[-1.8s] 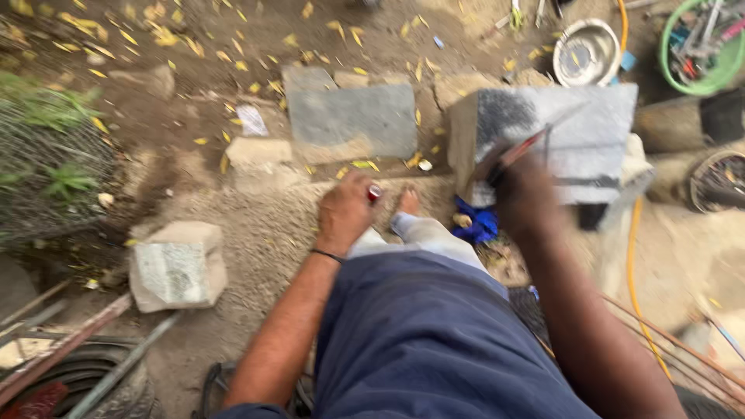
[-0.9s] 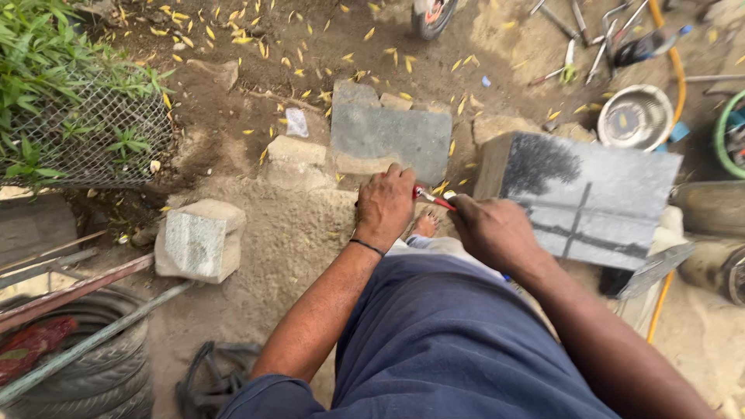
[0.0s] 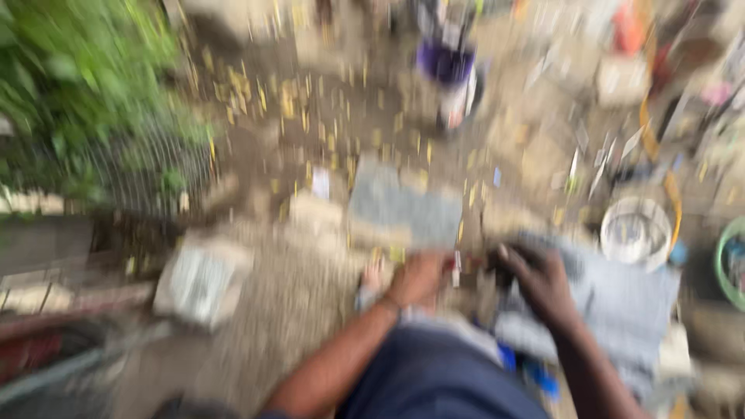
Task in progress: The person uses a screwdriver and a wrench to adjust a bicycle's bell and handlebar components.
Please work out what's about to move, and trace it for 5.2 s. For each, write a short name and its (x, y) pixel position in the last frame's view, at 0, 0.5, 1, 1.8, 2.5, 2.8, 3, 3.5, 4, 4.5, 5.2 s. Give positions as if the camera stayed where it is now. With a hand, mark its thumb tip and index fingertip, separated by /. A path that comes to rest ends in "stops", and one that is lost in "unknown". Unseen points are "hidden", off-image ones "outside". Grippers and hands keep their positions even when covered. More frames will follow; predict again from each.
red screwdriver handle: (451, 267) (474, 276) (471, 243) (438, 135) (470, 117) (470, 102) (472, 102) (481, 98) (478, 99) (477, 114) (489, 109)
red-sleeved screwdriver shaft: (473, 275) (502, 258) (523, 187) (466, 105) (488, 95) (519, 41) (510, 38) (522, 44) (503, 59) (499, 72) (475, 76)
black bicycle bell with red sticker: hidden hidden hidden (438, 160) (483, 132) hidden hidden hidden hidden hidden (477, 127)
left hand: (455, 268)/(453, 262) (484, 287)/(470, 280) (484, 246)/(478, 240) (463, 135)/(465, 136) (495, 109)/(486, 115) (479, 105)/(475, 95) (484, 101)/(479, 91) (491, 101)/(487, 89) (488, 99)/(476, 91) (488, 115)/(481, 115) (495, 102)/(493, 102)
right hand: (502, 251)/(494, 253) (515, 237)/(508, 249) (505, 188)/(502, 188) (464, 99)/(461, 105) (483, 84)/(483, 102) (542, 3)/(526, 28) (528, 11)/(513, 30) (540, 14)/(527, 36) (515, 37)/(509, 46) (501, 55)/(498, 66) (500, 98)/(483, 97)

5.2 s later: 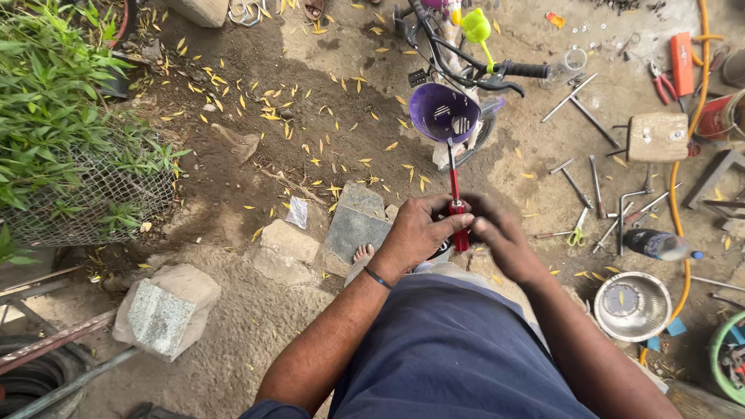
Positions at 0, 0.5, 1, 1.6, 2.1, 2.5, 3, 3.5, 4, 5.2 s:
red screwdriver handle: (460, 226) (517, 225) (493, 228) (470, 235) (462, 230) (476, 213) (459, 210) (434, 175) (437, 124) (537, 132)
red-sleeved screwdriver shaft: (453, 175) (507, 163) (471, 184) (433, 209) (424, 207) (423, 196) (410, 195) (388, 160) (398, 112) (533, 120)
black bicycle bell with red sticker: (440, 246) (432, 200) (401, 192) (391, 191) (382, 194) (377, 193) (366, 189) (346, 152) (358, 100) (425, 59)
left hand: (468, 221)/(470, 212) (411, 191)/(435, 180) (413, 187)/(409, 165) (403, 195)/(400, 172) (402, 187)/(389, 173) (395, 183)/(381, 168) (379, 183)/(368, 167) (359, 152)/(353, 132) (369, 101)/(362, 79) (422, 59)/(424, 55)
right hand: (474, 224)/(458, 201) (524, 225)/(505, 200) (484, 235)/(487, 214) (466, 247)/(467, 224) (454, 240)/(453, 218) (495, 202)/(480, 197) (473, 211)/(468, 199) (454, 167)/(442, 163) (452, 121)/(451, 109) (531, 137)/(530, 129)

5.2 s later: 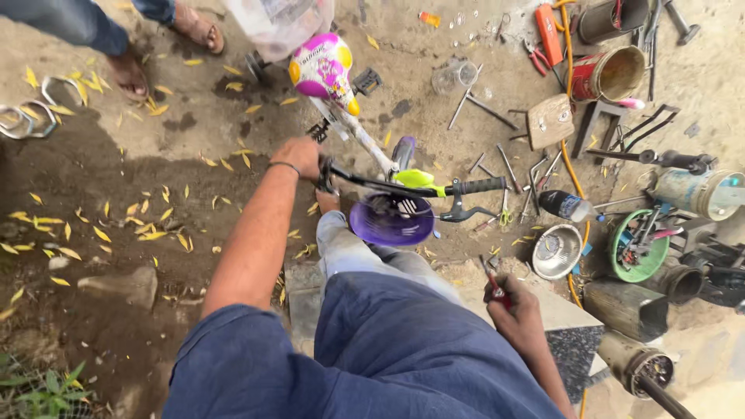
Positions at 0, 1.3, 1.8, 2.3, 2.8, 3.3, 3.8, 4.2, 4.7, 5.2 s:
red screwdriver handle: (499, 294) (484, 314) (470, 316) (468, 314) (470, 311) (469, 311) (472, 311) (475, 313) stops
black bicycle bell with red sticker: (324, 170) (451, 292) (444, 300) (445, 295) (445, 284) (445, 282) (451, 283) (453, 291) stops
child's bicycle with purple basket: (372, 163) (406, 176) stops
left hand: (321, 176)/(319, 163) (468, 310)/(453, 278) (475, 311)/(450, 292) (475, 304)/(452, 283) (474, 297)/(454, 275) (469, 311)/(459, 275) (469, 292)/(463, 277) (469, 284)/(467, 277) (463, 271)/(467, 276) (463, 267)/(466, 273)
right hand: (495, 301)/(490, 290) (467, 286)/(470, 281) (463, 293)/(459, 284) (466, 287)/(459, 273) (467, 280)/(463, 270) (468, 281)/(464, 271) (472, 279)/(469, 263) (473, 284)/(472, 265) (472, 286)/(470, 274) (474, 289)/(471, 273)

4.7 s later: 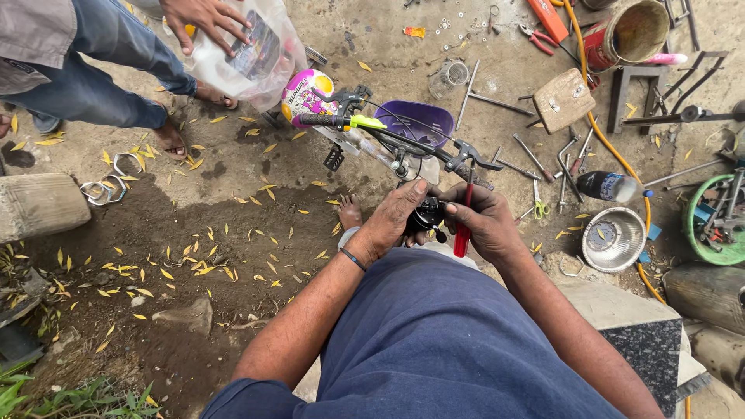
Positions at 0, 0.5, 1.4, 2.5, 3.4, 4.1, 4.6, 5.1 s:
red screwdriver handle: (462, 235) (462, 236) (466, 233) (463, 212) (502, 217) (517, 229) (515, 226) (508, 211)
red-sleeved screwdriver shaft: (469, 190) (468, 189) (482, 180) (453, 189) (440, 177) (446, 200) (443, 200) (439, 198)
black bicycle bell with red sticker: (427, 214) (426, 214) (435, 210) (428, 205) (393, 184) (405, 185) (403, 184) (395, 184)
left hand: (419, 180)/(439, 197) (419, 178)/(438, 196) (428, 186)/(446, 194) (421, 175)/(437, 186) (413, 186)/(408, 166) (430, 186)/(412, 171) (427, 186)/(409, 174) (415, 189)/(402, 171)
right hand: (448, 207)/(445, 199) (449, 208)/(445, 197) (460, 202)/(456, 195) (439, 211)/(442, 194) (491, 226)/(502, 206) (515, 233)/(527, 219) (510, 226)/(524, 214) (514, 216)/(519, 200)

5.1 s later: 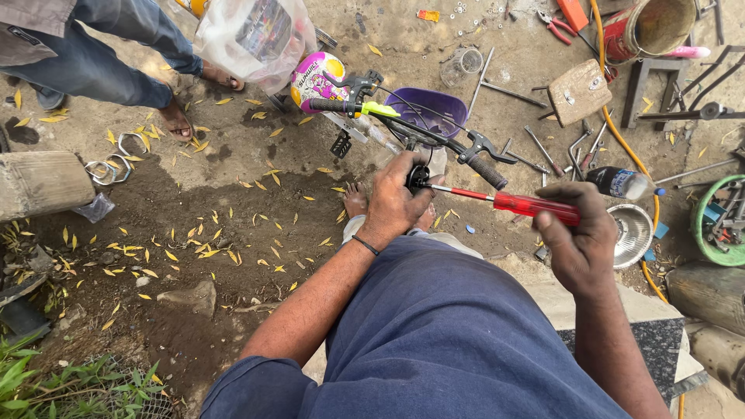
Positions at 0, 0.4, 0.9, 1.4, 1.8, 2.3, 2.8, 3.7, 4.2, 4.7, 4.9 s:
red screwdriver handle: (537, 208) (532, 212) (534, 214) (526, 230) (494, 259) (492, 236) (472, 281) (491, 272) (510, 264) (497, 221) (513, 184)
red-sleeved screwdriver shaft: (463, 192) (460, 191) (462, 194) (467, 205) (460, 217) (492, 223) (516, 223) (536, 239) (525, 242) (490, 196) (502, 152)
black bicycle bell with red sticker: (417, 177) (414, 176) (418, 181) (424, 183) (431, 181) (457, 221) (454, 266) (479, 235) (467, 232) (477, 208) (491, 175)
left hand: (437, 182)/(425, 163) (434, 180)/(420, 162) (439, 185)/(424, 167) (444, 188)/(429, 168) (440, 196)/(441, 166) (466, 199)/(460, 218) (482, 247)/(483, 258) (463, 239)/(506, 219) (461, 232)/(495, 211) (459, 199)/(479, 172) (458, 180)/(461, 169)
right hand: (543, 213)/(549, 197) (534, 222)/(545, 196) (538, 214)/(540, 197) (539, 224)/(533, 210) (493, 275)/(494, 247) (468, 229)/(475, 219) (483, 233)/(475, 245) (482, 261)/(499, 233) (483, 249)/(494, 234) (460, 221)/(482, 190) (478, 192)/(493, 172)

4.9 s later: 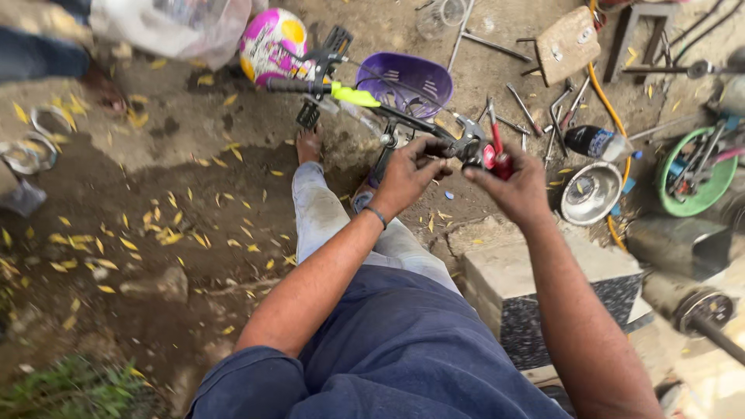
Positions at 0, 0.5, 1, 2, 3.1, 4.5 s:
red screwdriver handle: (504, 165) (512, 121) (499, 117) (496, 122) (560, 215) (428, 264)
red-sleeved screwdriver shaft: (495, 129) (475, 92) (462, 95) (461, 107) (574, 173) (463, 242)
black bicycle bell with red sticker: (481, 155) (493, 131) (487, 128) (478, 129) (464, 141) (476, 159)
child's bicycle with purple basket: (372, 102) (372, 102) (372, 102) (372, 102) (421, 120) (430, 143)
left hand: (445, 161)/(449, 148) (464, 156)/(463, 144) (489, 143)/(483, 130) (460, 140)/(476, 148) (455, 140)/(457, 148) (459, 180)/(498, 142)
right hand: (466, 175)/(483, 150) (476, 119)/(490, 123) (470, 125)/(504, 132) (471, 144)/(490, 125) (550, 201)/(548, 194) (438, 240)/(437, 239)

